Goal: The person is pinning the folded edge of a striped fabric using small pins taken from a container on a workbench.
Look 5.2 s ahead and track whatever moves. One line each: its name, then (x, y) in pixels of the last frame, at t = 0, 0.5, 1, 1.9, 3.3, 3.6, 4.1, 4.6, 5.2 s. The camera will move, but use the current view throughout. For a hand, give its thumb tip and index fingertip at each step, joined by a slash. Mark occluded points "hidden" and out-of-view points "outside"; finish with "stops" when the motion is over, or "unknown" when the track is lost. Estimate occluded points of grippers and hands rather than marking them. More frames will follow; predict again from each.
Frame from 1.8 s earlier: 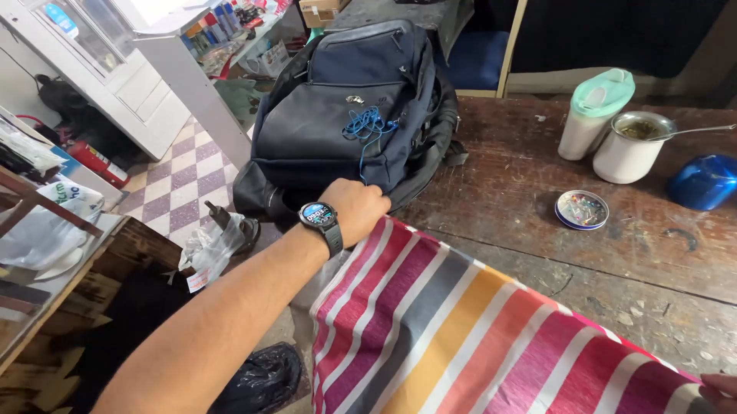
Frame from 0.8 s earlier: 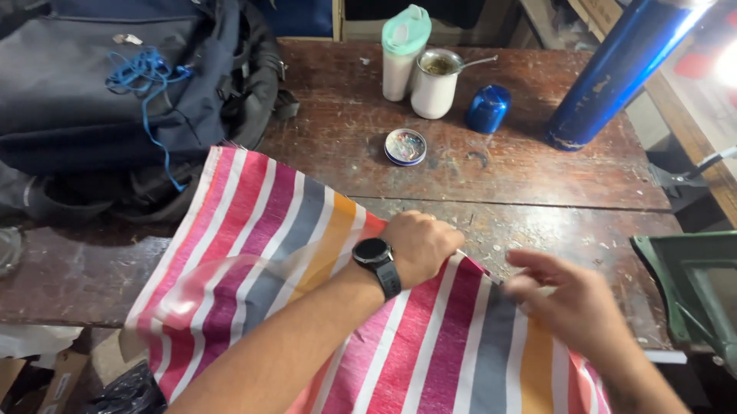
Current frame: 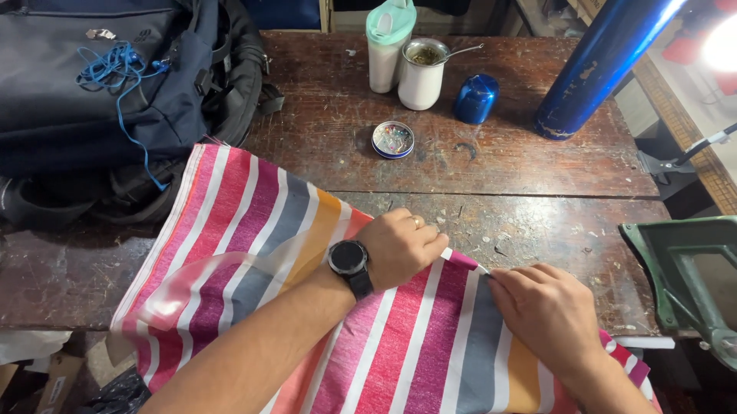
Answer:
striped fabric: (366, 322) (370, 329) (373, 334) (372, 346) (375, 328) (340, 310) (273, 264) (271, 263) (267, 263)
left hand: (428, 234)/(428, 248) (459, 257)/(458, 265) (459, 262)/(456, 271) (461, 284)/(451, 295) (466, 285)/(473, 282) (465, 286)/(463, 282) (468, 269)/(468, 272) (468, 264)/(469, 275) (464, 266)/(463, 276)
right hand: (490, 278)/(492, 277) (501, 281)/(499, 277) (513, 292)/(514, 294) (513, 315)/(507, 303) (527, 304)/(532, 299) (531, 299)/(528, 287) (405, 135)/(396, 129) (395, 134)/(393, 133) (397, 135)/(384, 141)

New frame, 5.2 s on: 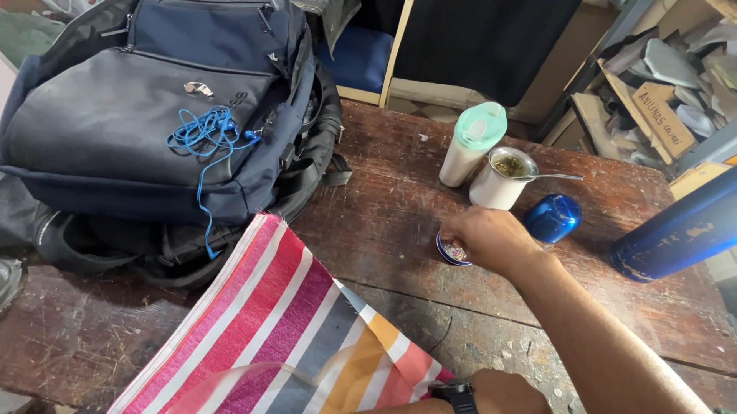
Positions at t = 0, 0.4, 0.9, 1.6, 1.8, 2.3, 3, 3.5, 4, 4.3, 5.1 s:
striped fabric: (297, 351) (295, 349) (296, 349) outside outside outside outside outside outside stops
small sewing pin: hidden hidden hidden (569, 394) outside outside hidden hidden outside outside outside
right hand: (469, 240)/(452, 242) (462, 243)/(455, 239) (465, 239)/(454, 241) outside/(574, 397) outside outside outside outside outside outside outside

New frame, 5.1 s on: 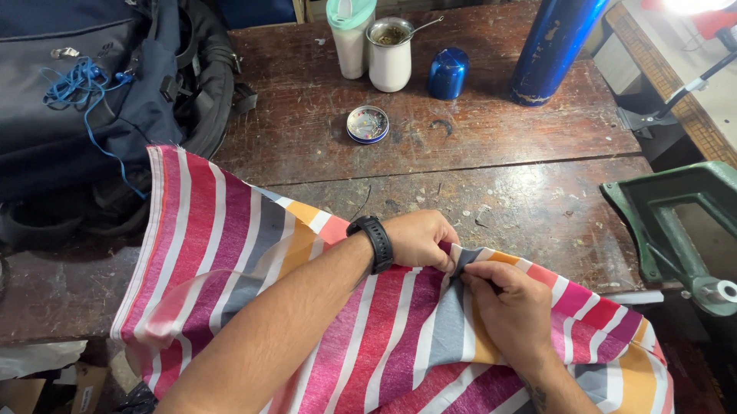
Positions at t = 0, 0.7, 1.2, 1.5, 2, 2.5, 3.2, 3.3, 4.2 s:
striped fabric: (368, 322) (602, 339) (635, 365) (633, 361) (399, 305) (410, 298) (400, 282) (401, 277) (374, 281)
right hand: (471, 277)/(469, 270) (456, 252)/(453, 230) (466, 250)/(466, 251) (462, 243)/(468, 243) (504, 236)/(524, 249) (565, 256)/(584, 275) (555, 237)/(562, 250) (552, 242)/(562, 245) (452, 236)/(443, 213)

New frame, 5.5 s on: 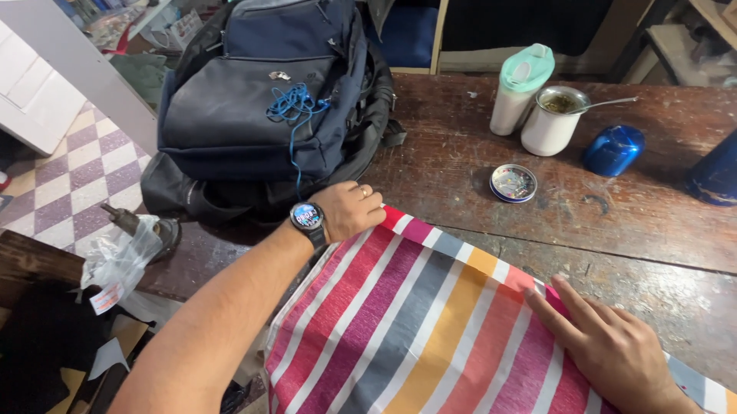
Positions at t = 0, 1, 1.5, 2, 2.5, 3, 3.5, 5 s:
striped fabric: (472, 339) (487, 356) (491, 356) (495, 358) (485, 358) (491, 365) (496, 367) (495, 376)
left hand: (374, 206)/(372, 215) (525, 273)/(519, 267) (506, 254)/(515, 260) (532, 288)/(516, 274) (510, 266)/(515, 278) (514, 265)/(513, 276) (522, 279)/(511, 290) (504, 296)/(498, 304)
right hand: (585, 312)/(534, 293) (568, 310)/(532, 292) (565, 313)/(543, 301) (564, 312)/(542, 298) (609, 311)/(604, 287) (591, 321)/(593, 307) (585, 329)/(581, 320) (595, 356)/(574, 321)

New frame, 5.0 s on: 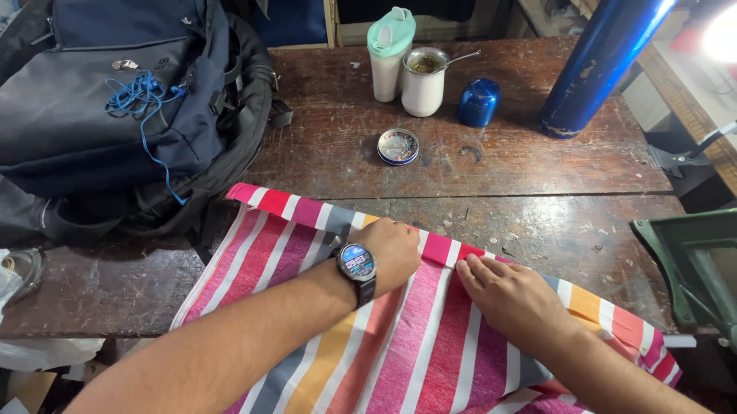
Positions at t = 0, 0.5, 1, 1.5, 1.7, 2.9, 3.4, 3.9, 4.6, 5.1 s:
striped fabric: (403, 328) (398, 330) (397, 328) (396, 308) (331, 285) (302, 277) (352, 296) (383, 308) (384, 311) (382, 315)
small sewing pin: hidden hidden hidden hidden hidden (387, 130) (423, 138) (469, 265) (466, 272) (463, 274)
left hand: (403, 254)/(400, 262) (445, 260)/(451, 233) (444, 258)/(452, 246) (443, 260)/(450, 247) (442, 263)/(453, 248) (431, 259)/(455, 246) (434, 257)/(442, 247) (438, 255)/(447, 251) (435, 254)/(444, 252) (432, 256)/(433, 258)
right hand: (480, 289)/(460, 263) (492, 273)/(467, 264) (488, 275)/(490, 263) (494, 272)/(505, 261) (454, 206)/(461, 198) (392, 133)/(390, 132) (434, 137)/(428, 143) (482, 267)/(476, 261) (478, 278)/(470, 273) (473, 276)/(464, 272)

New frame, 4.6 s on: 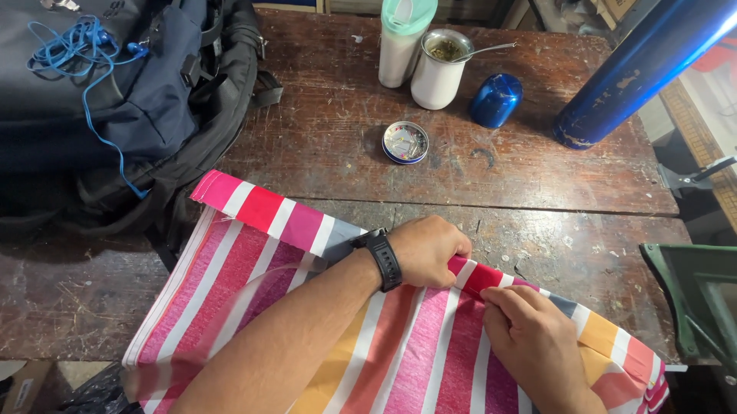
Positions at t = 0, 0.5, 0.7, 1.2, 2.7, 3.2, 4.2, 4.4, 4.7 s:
small sewing pin: (479, 296) (476, 298) (476, 296) (475, 294) (477, 303) (472, 309) hidden hidden hidden
left hand: (446, 273)/(454, 270) (443, 276)/(444, 278) (443, 277)/(442, 281) (444, 279)/(443, 282) (463, 306)/(467, 306) (459, 309)/(461, 308) (437, 276)/(456, 245) (370, 270)/(383, 233) (297, 318)/(276, 298)
right hand: (492, 303)/(484, 296) (487, 301)/(478, 295) (484, 302)/(477, 296) (483, 300)/(476, 291) (486, 311)/(482, 302) (484, 315)/(480, 312) (494, 287)/(484, 270) (491, 284)/(475, 256) (423, 286)/(419, 248)

